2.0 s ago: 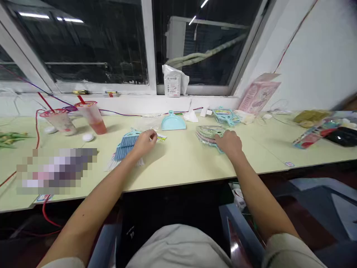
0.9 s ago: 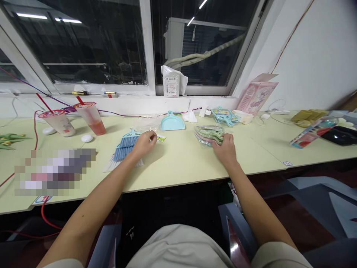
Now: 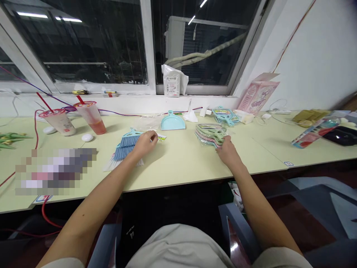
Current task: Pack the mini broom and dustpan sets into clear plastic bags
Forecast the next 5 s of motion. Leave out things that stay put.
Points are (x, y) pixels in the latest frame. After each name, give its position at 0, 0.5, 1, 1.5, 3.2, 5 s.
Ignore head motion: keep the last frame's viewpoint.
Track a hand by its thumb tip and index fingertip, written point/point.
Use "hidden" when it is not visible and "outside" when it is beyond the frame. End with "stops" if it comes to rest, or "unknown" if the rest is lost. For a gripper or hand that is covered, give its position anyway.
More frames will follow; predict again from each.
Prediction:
light blue mini dustpan: (173, 122) (173, 122) (173, 122) (171, 122) (174, 116) (178, 144)
left hand: (156, 138)/(158, 140) (156, 138)/(158, 140) (156, 138)/(158, 140) (148, 137)/(151, 136) (137, 136)/(135, 133) unknown
right hand: (218, 149)/(221, 140) (213, 142)/(216, 131) (209, 133)/(219, 125) (181, 128)/(182, 123) (193, 122)/(193, 117) (185, 137)/(181, 134)

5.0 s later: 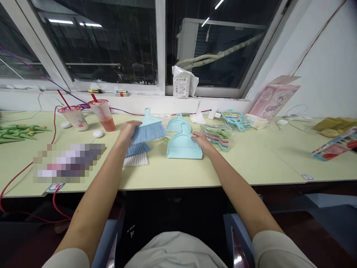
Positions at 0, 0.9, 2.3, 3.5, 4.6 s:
light blue mini dustpan: (184, 146) (177, 151) (189, 152) (189, 152) (187, 146)
mini broom with blue bristles: hidden (177, 150) (188, 151) (188, 152) (187, 146)
yellow printed label card: (165, 138) (165, 138) (163, 136) (176, 134) (185, 156)
right hand: (192, 139)/(188, 136) (181, 143)/(182, 138) (195, 142)/(196, 142) (192, 142)/(191, 141) (191, 139)/(193, 138)

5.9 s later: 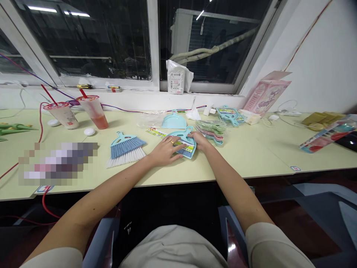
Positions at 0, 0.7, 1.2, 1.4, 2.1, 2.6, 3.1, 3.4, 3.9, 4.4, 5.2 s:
light blue mini dustpan: (183, 143) (181, 142) (180, 142) (181, 141) (183, 132) (180, 132) (169, 138) (165, 134) (169, 138) (163, 143) (160, 143)
mini broom with blue bristles: (183, 144) (181, 142) (180, 142) (181, 141) (184, 132) (181, 133) (168, 138) (164, 135) (168, 138) (163, 143) (159, 143)
yellow printed label card: (181, 146) (180, 144) (179, 144) (180, 143) (184, 134) (179, 134) (164, 138) (159, 136) (163, 139) (157, 142) (154, 142)
clear plastic bag: (150, 121) (150, 121) (152, 119) (153, 119) (169, 142) (180, 149) (182, 150) (185, 150) (183, 143) (177, 151) (179, 146)
right hand: (186, 136)/(186, 134) (186, 136)/(187, 134) (186, 136)/(187, 134) (187, 135)/(188, 133) (192, 128)/(193, 126) (189, 130)/(189, 127) (177, 133)/(177, 131) (184, 139)/(181, 133) (171, 148)/(175, 148) (180, 144)/(181, 146) (182, 138)/(181, 140)

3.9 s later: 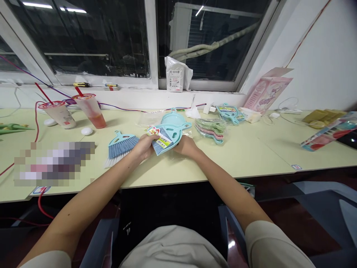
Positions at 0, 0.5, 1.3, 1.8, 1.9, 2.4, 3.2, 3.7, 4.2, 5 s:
light blue mini dustpan: (167, 137) (162, 142) (158, 142) (159, 139) (159, 140) (163, 140) (167, 139) (165, 140) (167, 140) (168, 138)
mini broom with blue bristles: (166, 138) (161, 142) (158, 142) (158, 139) (159, 140) (163, 141) (166, 140) (164, 140) (166, 140) (168, 138)
yellow printed label card: (161, 138) (156, 141) (153, 141) (154, 138) (154, 139) (158, 141) (159, 140) (159, 140) (160, 141) (162, 139)
clear plastic bag: (182, 143) (176, 150) (177, 145) (173, 145) (173, 145) (173, 145) (177, 144) (175, 144) (174, 144) (171, 141)
left hand: (161, 138)/(162, 132) (157, 141)/(156, 135) (154, 140)/(150, 135) (155, 138)/(153, 134) (156, 139)/(154, 134) (161, 140)/(159, 136) (164, 139)/(159, 133) (164, 139)/(157, 133) (159, 139)/(160, 132) (160, 135)/(159, 134)
right hand: (170, 148)/(174, 147) (179, 144)/(180, 146) (181, 138)/(180, 140) (176, 141)/(176, 144) (176, 140)/(176, 143) (173, 140)/(174, 143) (192, 129)/(190, 129) (184, 135)/(185, 134) (185, 136)/(186, 133) (188, 135)/(187, 133)

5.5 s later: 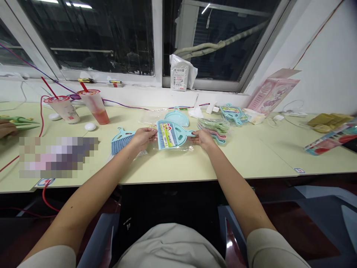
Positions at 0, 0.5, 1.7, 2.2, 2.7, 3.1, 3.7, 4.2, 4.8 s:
light blue mini dustpan: (173, 135) (180, 150) (176, 151) (178, 153) stops
mini broom with blue bristles: (172, 135) (179, 150) (176, 151) (178, 153) stops
yellow printed label card: (168, 135) (174, 150) (173, 145) (177, 146) stops
clear plastic bag: (174, 138) (179, 151) (176, 152) (178, 153) stops
left hand: (160, 132)/(157, 132) (166, 140)/(163, 139) (158, 141)/(162, 142) (163, 141)/(162, 143) (166, 141)/(166, 142) (167, 141)/(164, 143) (162, 141)/(160, 140) (160, 142)/(164, 141) (162, 143)/(167, 145)
right hand: (192, 134)/(191, 133) (199, 157)/(204, 158) (182, 138)/(179, 134) (190, 140)/(188, 138) (191, 139)/(189, 138) (190, 138)/(188, 137) (189, 139)/(189, 137) (189, 140)/(187, 138) (192, 139)/(190, 141)

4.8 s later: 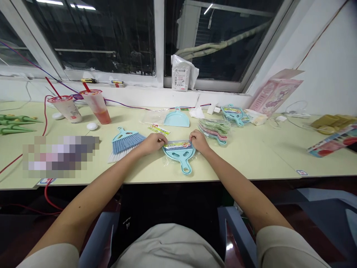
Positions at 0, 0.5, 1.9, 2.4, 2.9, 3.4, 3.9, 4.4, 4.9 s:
left hand: (163, 143)/(168, 145) (166, 148)/(170, 152) (177, 149)/(178, 148) unknown
right hand: (193, 139)/(191, 142) (193, 141)/(190, 146) (189, 148)/(185, 148) (185, 148)/(184, 150) (196, 146)/(192, 146) (197, 147)/(193, 142) (199, 146)/(191, 142) (198, 147)/(189, 143) (204, 150)/(190, 142)

